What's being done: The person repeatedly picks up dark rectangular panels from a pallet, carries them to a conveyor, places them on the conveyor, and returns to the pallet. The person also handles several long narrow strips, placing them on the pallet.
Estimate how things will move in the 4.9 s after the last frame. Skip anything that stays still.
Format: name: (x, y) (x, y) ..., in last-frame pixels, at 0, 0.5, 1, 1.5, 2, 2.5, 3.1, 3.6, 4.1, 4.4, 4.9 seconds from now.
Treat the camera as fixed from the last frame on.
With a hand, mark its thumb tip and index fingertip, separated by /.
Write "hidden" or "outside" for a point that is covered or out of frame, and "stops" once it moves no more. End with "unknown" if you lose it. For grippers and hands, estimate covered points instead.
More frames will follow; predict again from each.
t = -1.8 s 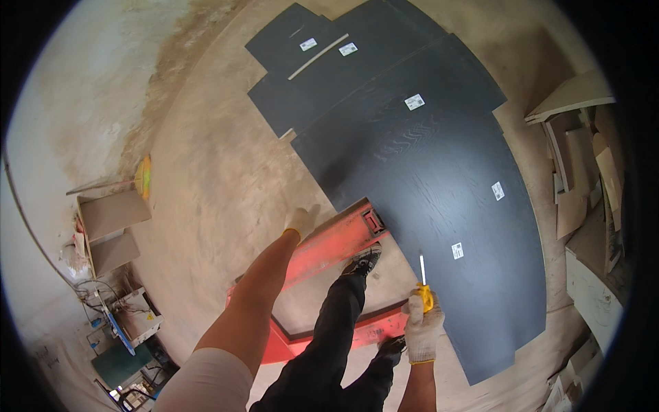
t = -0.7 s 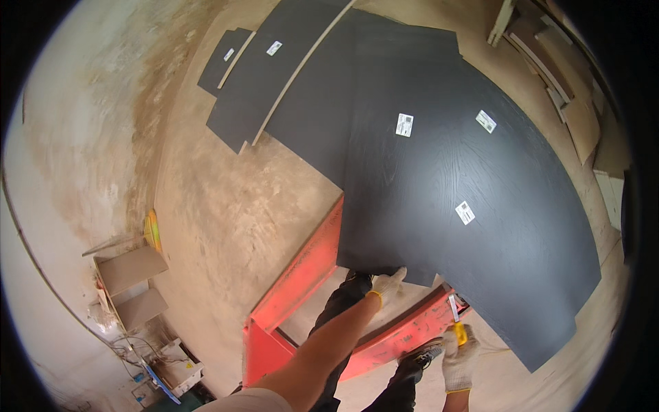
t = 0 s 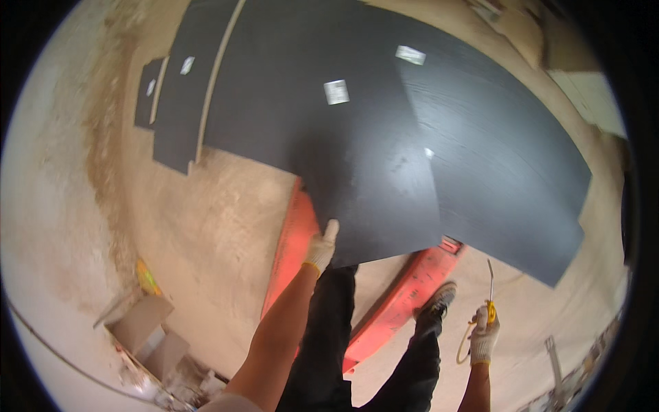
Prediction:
yellow air blow gun: (491, 310) (513, 342) (506, 322) stops
medium dark rectangular panel: (345, 115) (374, 158) (470, 257) (558, 337) hidden hidden hidden hidden hidden hidden hidden
left hand: (332, 220)/(323, 229) (375, 263)/(373, 266) (460, 327)/(467, 323) (461, 365)/(467, 342) unknown
right hand: (481, 306)/(480, 305) (510, 346)/(513, 346) (512, 341)/(508, 323) unknown

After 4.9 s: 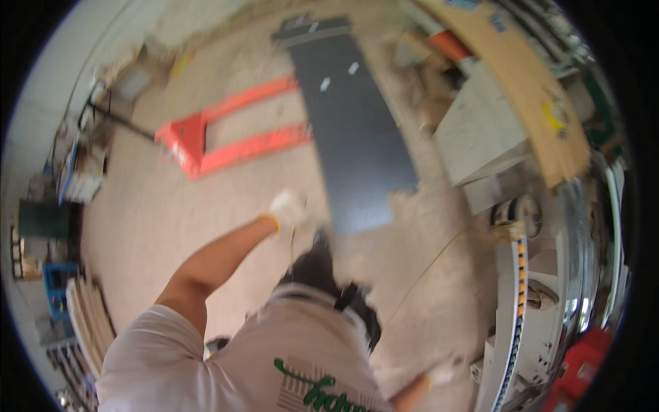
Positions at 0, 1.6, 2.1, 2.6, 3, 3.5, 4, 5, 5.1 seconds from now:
medium dark rectangular panel: (314, 34) (314, 34) (314, 34) (314, 34) (310, 40) (315, 47) (310, 54) (209, 50) (203, 52)
small dark rectangular panel: (301, 23) (301, 23) (301, 23) (301, 23) (305, 32) (311, 35) (304, 28) (260, 5) (258, 4)
left hand: (306, 224)/(297, 225) (190, 125)/(192, 125) (188, 52)/(182, 60) (247, 30)/(239, 35) (298, 33)/(293, 33) (305, 41)/(300, 41) (299, 32)/(299, 35) (258, 6)/(261, 9) (257, 5)/(261, 8)
right hand: (461, 355)/(468, 360) (295, 90)/(299, 88) (279, 68)/(281, 72) (273, 67)/(270, 70) (296, 65)/(292, 70) (297, 65)/(292, 74) (285, 69)/(281, 74) (163, 72)/(157, 74) (156, 73)/(152, 74)

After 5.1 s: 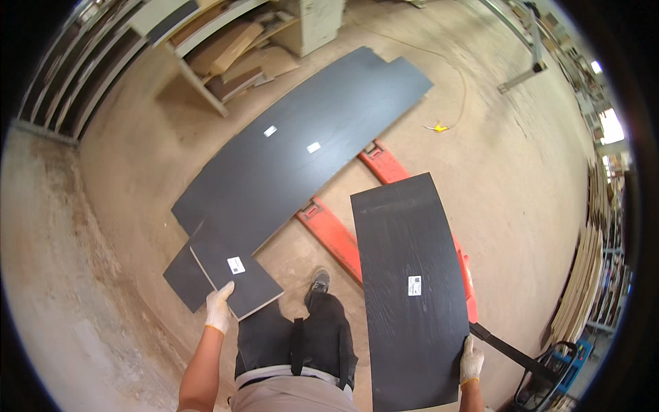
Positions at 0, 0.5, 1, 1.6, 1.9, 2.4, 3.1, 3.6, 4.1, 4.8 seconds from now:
medium dark rectangular panel: (410, 286) (478, 218) (503, 94) (488, 35) (478, 29) (486, 32) outside outside outside outside
small dark rectangular panel: (236, 272) (348, 131) (411, 11) outside outside outside stops
left hand: (231, 284)/(233, 278) (333, 151)/(328, 150) (405, 17)/(399, 20) outside outside outside outside outside outside outside
right hand: (471, 336)/(465, 354) (518, 267)/(514, 286) (546, 147)/(545, 165) (533, 79)/(529, 87) (529, 71)/(526, 77) (541, 62)/(540, 70) (501, 0)/(504, 11) outside outside outside

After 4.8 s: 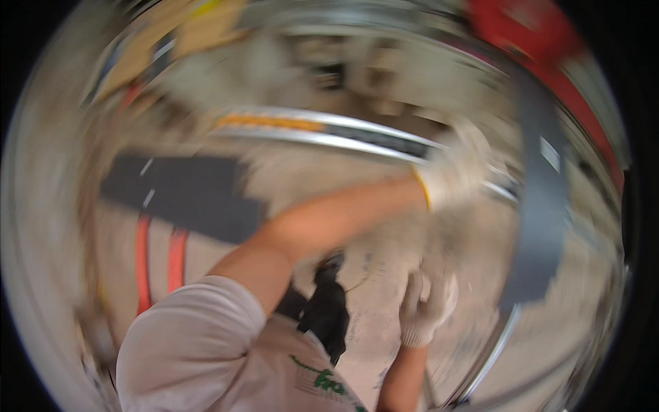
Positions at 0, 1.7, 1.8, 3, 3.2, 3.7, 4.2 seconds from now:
long dark panel: (170, 206) (152, 216) (152, 216) (121, 361) (146, 411) outside outside
left hand: (472, 173)/(466, 161) (184, 267)/(189, 278) (173, 251)/(181, 260) (120, 276)/(132, 264) (123, 299)/(136, 287) (167, 355)/(184, 346) (208, 376)/(219, 365)
right hand: (416, 273)/(423, 263) (317, 249)/(321, 252) (334, 260)/(339, 264) outside outside outside outside

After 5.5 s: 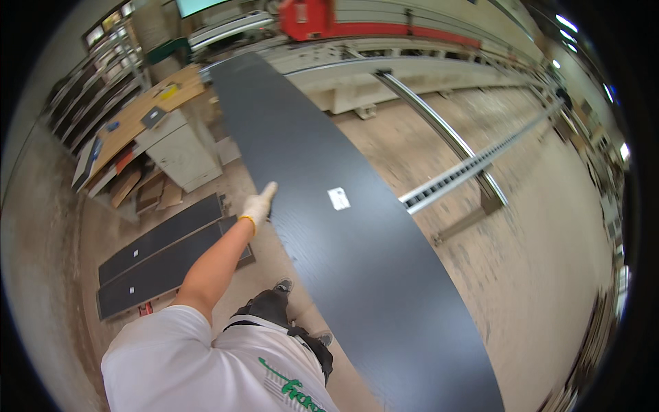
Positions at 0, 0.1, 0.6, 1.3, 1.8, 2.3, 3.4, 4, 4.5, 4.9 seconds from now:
long dark panel: (355, 237) (342, 221) (293, 149) (287, 107) (300, 91) (308, 89) (380, 95) (522, 95) stops
left hand: (275, 183)/(265, 202) (276, 183)/(266, 210) (227, 108)/(221, 121) (242, 76)/(239, 91) (255, 70)/(255, 83) (261, 68)/(261, 79) (300, 56)/(302, 65) (334, 54)/(328, 64) (230, 141)/(226, 153) (209, 222)/(210, 238)
right hand: outside (474, 399)/(488, 407) (349, 135)/(362, 147) (377, 138)/(384, 154) (390, 123)/(397, 137) (399, 122)/(405, 137) (432, 104)/(439, 119) (334, 95)/(343, 94) (322, 184)/(328, 190) (307, 187)/(310, 191)

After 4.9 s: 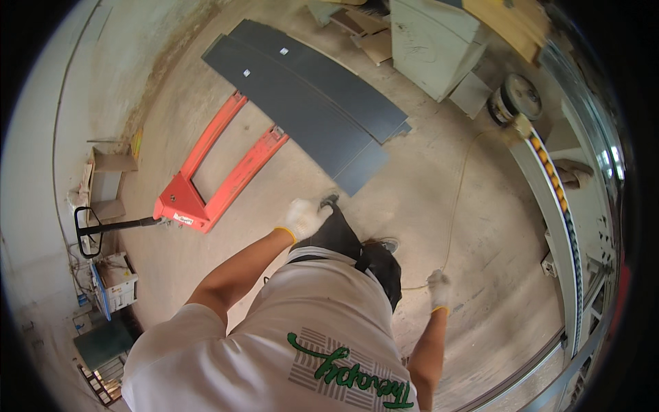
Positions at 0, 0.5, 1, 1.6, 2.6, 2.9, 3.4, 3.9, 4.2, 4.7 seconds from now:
long dark panel: (288, 108) (288, 108) (307, 119) (284, 109) (336, 252) (342, 359) (370, 371) (404, 379) (440, 373) (546, 300)
left hand: (332, 207)/(316, 213) (276, 161)/(269, 171) (295, 150)/(294, 161) (306, 169)/(305, 178) (249, 133)/(269, 136) (251, 156)/(280, 158) (357, 263)/(370, 263) (415, 302)/(406, 287) (450, 312)/(433, 294) (577, 157)/(554, 143)
right hand: (436, 270)/(432, 273) (377, 189)/(384, 192) (332, 172)/(345, 182) (365, 189)/(362, 192) outside outside outside outside/(259, 410) outside (488, 373)/(485, 383)

